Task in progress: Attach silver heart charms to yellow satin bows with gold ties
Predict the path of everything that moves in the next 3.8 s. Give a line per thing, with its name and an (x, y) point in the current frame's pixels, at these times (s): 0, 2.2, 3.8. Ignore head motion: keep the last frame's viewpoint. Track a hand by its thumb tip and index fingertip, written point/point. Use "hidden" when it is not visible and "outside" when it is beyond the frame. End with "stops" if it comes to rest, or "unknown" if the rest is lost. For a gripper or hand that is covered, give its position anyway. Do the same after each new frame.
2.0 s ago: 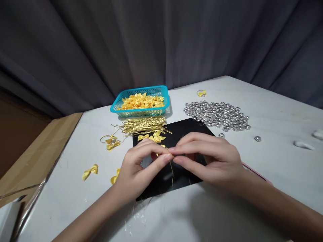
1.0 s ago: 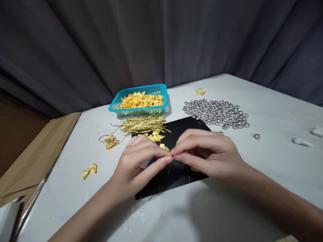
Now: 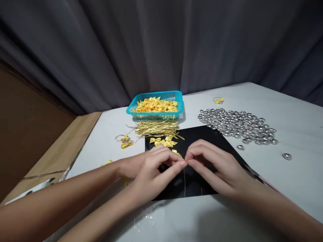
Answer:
thin metal needle: hidden (64, 173) (47, 174)
left hand: (184, 162)/(184, 169) (61, 182)/(85, 168) (40, 178)/(64, 139)
right hand: (191, 159)/(190, 166) (179, 162)/(179, 157) (179, 168)/(181, 172)

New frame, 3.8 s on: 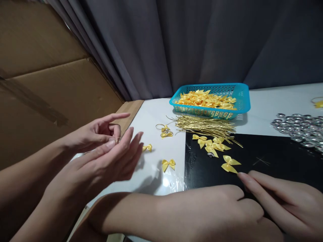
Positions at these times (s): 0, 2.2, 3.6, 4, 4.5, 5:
thin metal needle: (118, 140) (132, 156) hidden hidden hidden hidden
left hand: (114, 141)/(129, 116) (134, 144)/(140, 133) (136, 152)/(134, 152) (135, 150)/(133, 150) stops

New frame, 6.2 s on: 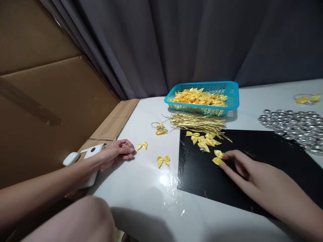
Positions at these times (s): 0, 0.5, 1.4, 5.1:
yellow satin bow: (219, 158) (221, 155) (189, 145) (209, 170)
right hand: (221, 164)/(223, 162) (228, 158)/(224, 162) (267, 230)/(252, 192) unknown

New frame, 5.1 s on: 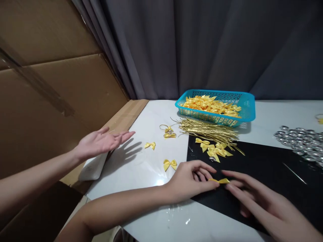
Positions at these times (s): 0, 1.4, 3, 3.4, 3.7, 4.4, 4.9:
yellow satin bow: (220, 181) (219, 181) (213, 177) (216, 178) (216, 177) (213, 172) (217, 180)
left hand: (222, 185)/(219, 175) (231, 191)/(213, 171) (220, 183)/(205, 165) (213, 176)/(216, 177) (215, 178)/(219, 171) (215, 177)/(215, 163) (217, 185)/(222, 170)

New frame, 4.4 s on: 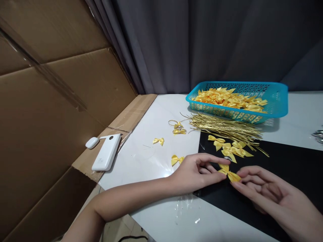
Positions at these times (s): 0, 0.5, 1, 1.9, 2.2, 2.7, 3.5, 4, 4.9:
yellow satin bow: (229, 173) (233, 183) (231, 179) (228, 180) (230, 181) (236, 185) (237, 180) (233, 179) (247, 194)
left hand: (231, 179)/(231, 164) (234, 188)/(241, 173) (232, 176)/(230, 170) (239, 181)/(233, 182) (238, 181)/(232, 176) (246, 195)/(230, 173) (247, 190)/(228, 174) (248, 189)/(235, 188) (252, 198)/(238, 209)
right hand: (233, 183)/(234, 176) (234, 178)/(234, 183) (237, 182)/(233, 175) (235, 185)/(236, 183) (235, 185)/(234, 181) (242, 180)/(243, 189) (246, 176)/(244, 185) (240, 178)/(241, 186) (242, 182)/(243, 187)

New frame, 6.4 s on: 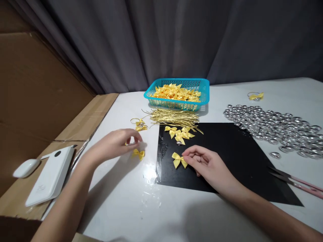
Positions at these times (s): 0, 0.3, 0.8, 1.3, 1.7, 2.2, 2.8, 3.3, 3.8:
yellow satin bow: (138, 154) (140, 155) (138, 143) stops
left hand: (143, 144)/(141, 145) (135, 154)/(139, 152) (133, 137)/(132, 139) (129, 135)/(129, 134) (106, 151)/(106, 152) (107, 152)/(109, 155) (104, 165)/(110, 154) (101, 178)/(110, 167) (106, 205)/(119, 193)
right hand: (181, 155)/(184, 158) (182, 156)/(183, 159) (182, 156)/(183, 158) (180, 156)/(183, 159) (180, 156)/(182, 158) (180, 157)/(182, 159) (179, 158)/(182, 159) (186, 154)/(187, 149) (132, 204)/(124, 196)

